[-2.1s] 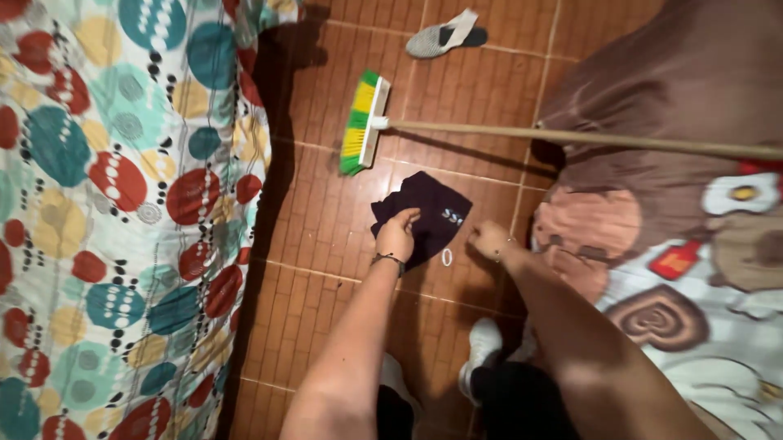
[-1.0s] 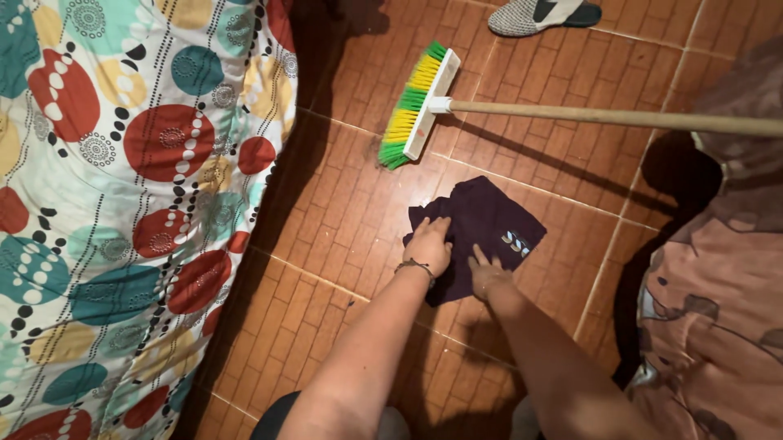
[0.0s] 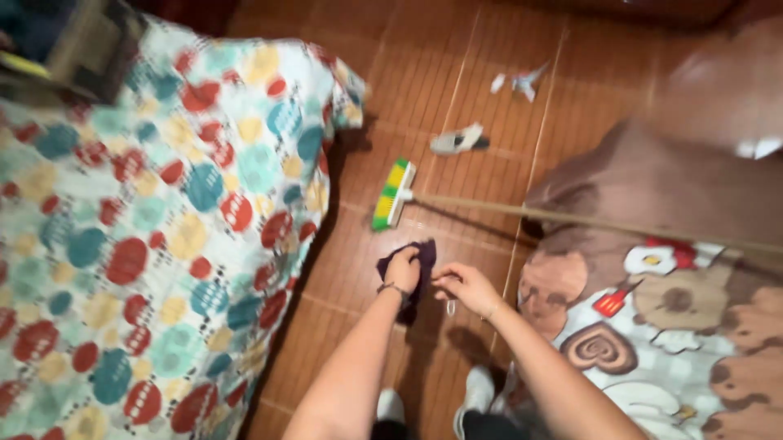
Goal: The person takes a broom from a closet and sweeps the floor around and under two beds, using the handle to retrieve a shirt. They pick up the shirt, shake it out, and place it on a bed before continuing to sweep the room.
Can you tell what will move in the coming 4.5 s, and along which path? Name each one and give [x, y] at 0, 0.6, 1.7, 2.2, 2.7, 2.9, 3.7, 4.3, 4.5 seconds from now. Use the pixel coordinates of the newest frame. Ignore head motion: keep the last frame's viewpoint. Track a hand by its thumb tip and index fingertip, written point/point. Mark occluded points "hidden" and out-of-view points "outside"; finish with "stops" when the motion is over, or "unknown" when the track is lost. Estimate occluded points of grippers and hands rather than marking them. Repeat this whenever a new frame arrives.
dark purple shirt: [410, 275] [459, 253] [419, 127] [432, 152] [432, 182] [447, 189] [462, 179] [488, 155] [474, 166]
left hand: [418, 258]/[418, 248] [431, 157]/[434, 166] [250, 36]/[244, 0] [237, 19]/[231, 9] [425, 75]/[428, 76] [464, 119]/[470, 112] [448, 55]/[469, 97] [394, 180]/[393, 165] [392, 154]/[396, 150]
right hand: [441, 280]/[432, 276] [483, 177]/[479, 164] [527, 94]/[523, 86] [503, 63]/[491, 85] [470, 95]/[445, 93] [468, 100]/[449, 98] [499, 130]/[482, 129] [571, 26]/[535, 16] [568, 23]/[543, 43]

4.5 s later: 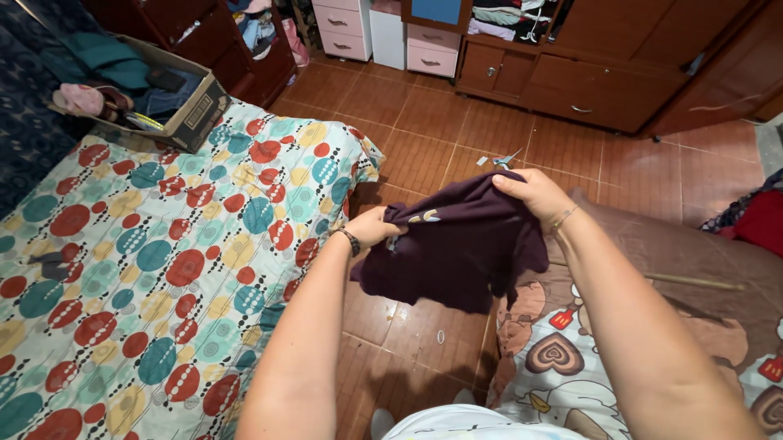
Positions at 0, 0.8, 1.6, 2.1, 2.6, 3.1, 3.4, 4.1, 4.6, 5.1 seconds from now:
dark purple shirt: [453, 244] [444, 241] [438, 236] [418, 244] [446, 256] [420, 237] [414, 225] [384, 236] [427, 278] [549, 260]
left hand: [405, 234]/[407, 231] [414, 198]/[420, 197] [389, 181]/[380, 189] [433, 175]/[437, 179] [438, 196]/[435, 186] [445, 172]/[439, 187] [439, 161]/[414, 188] [338, 152]/[324, 158] [433, 241]/[429, 232] [536, 245]/[537, 223]
right hand: [495, 182]/[487, 186] [481, 200]/[471, 193] [499, 189]/[495, 186] [442, 213]/[440, 189] [442, 212]/[441, 193] [457, 218]/[440, 184] [461, 209]/[458, 192] [417, 239]/[412, 232] [439, 244]/[439, 219] [554, 248]/[567, 225]

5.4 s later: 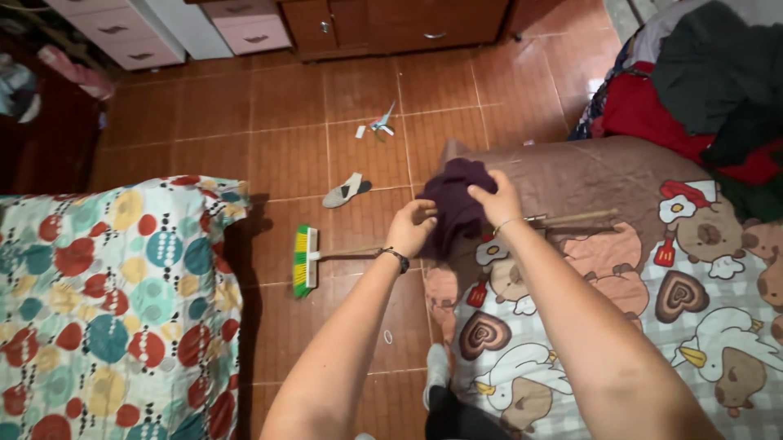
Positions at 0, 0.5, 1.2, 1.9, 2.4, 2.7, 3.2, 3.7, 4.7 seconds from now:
dark purple shirt: [455, 205] [477, 210] stops
green and yellow broom with wooden handle: [471, 237] [471, 240] [464, 223] [402, 251] [313, 338] [299, 329] [250, 370] [284, 367] outside
left hand: [435, 221]/[434, 205] [464, 219]/[468, 215] [453, 251]/[451, 231] [424, 250]/[419, 239] [351, 329]/[339, 328] [359, 306]/[348, 305] [358, 303]/[347, 304] [350, 326]/[352, 321] outside
right hand: [469, 190]/[481, 177] [547, 222]/[547, 219] [546, 209]/[537, 214] [458, 225]/[462, 234] [370, 266]/[377, 287] [313, 275]/[337, 298] [295, 293]/[332, 295] [287, 331]/[324, 337] outside

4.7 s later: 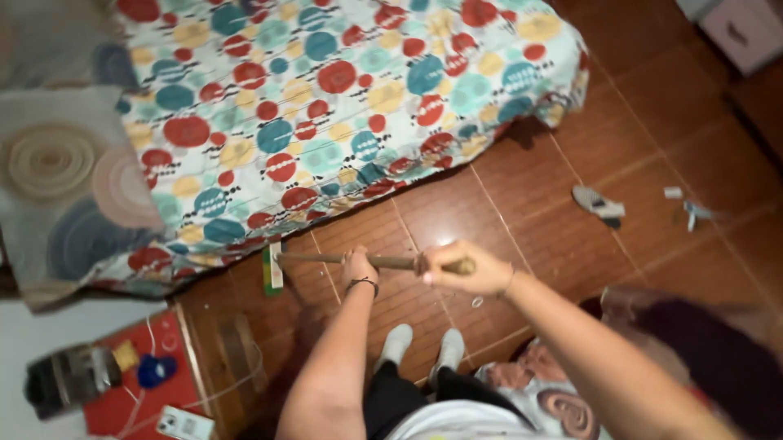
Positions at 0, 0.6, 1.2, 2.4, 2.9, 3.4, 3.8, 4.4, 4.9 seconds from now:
green and yellow broom with wooden handle: [377, 262] [366, 257] [191, 303] [232, 278] [287, 319] [351, 332] [353, 363] [359, 348] [399, 317]
left hand: [371, 256]/[371, 250] [377, 244]/[380, 243] [236, 291]/[237, 288] [282, 268]/[274, 252] [309, 300]/[313, 298] [367, 297]/[367, 302] [362, 325]/[361, 334] [370, 327]/[363, 326] [414, 305]/[414, 297]
right hand: [427, 277]/[440, 281] [389, 309]/[428, 288] [204, 324]/[223, 318] [166, 323]/[211, 300] [295, 351]/[324, 332] [401, 382]/[430, 344] [399, 403]/[420, 367] [402, 329]/[404, 330] [495, 289]/[500, 275]

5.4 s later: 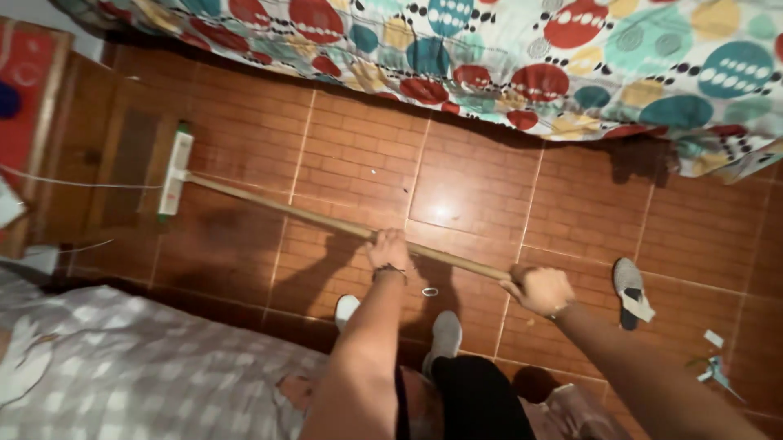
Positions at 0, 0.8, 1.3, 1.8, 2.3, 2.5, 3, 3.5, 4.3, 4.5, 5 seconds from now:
green and yellow broom with wooden handle: [349, 229] [306, 208] [397, 212] [601, 191] [738, 204] outside [232, 349] outside outside outside outside
left hand: [400, 242]/[400, 233] [350, 226]/[349, 210] [455, 231]/[442, 198] [566, 198]/[554, 180] [568, 190]/[571, 177] [621, 199]/[617, 182] [271, 274]/[281, 266] [207, 266]/[214, 255] [18, 297]/[28, 290] outside outside
right hand: [500, 282]/[515, 279] [417, 251]/[434, 249] [561, 253]/[574, 250] outside unknown

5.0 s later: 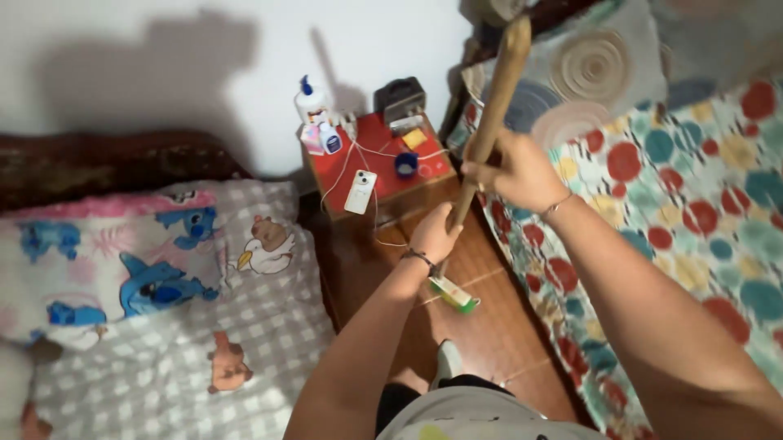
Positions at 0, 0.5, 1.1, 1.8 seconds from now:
green and yellow broom with wooden handle: [469, 189] [460, 87] [450, 40] [449, 58]
white charging cable: [376, 220] [377, 167] [392, 135] [388, 107]
left hand: [458, 227]/[450, 206] [417, 176]/[415, 168] [422, 120]/[418, 115] [391, 151]/[385, 148]
right hand: [467, 172]/[470, 158] [459, 19]/[467, 7] outside outside

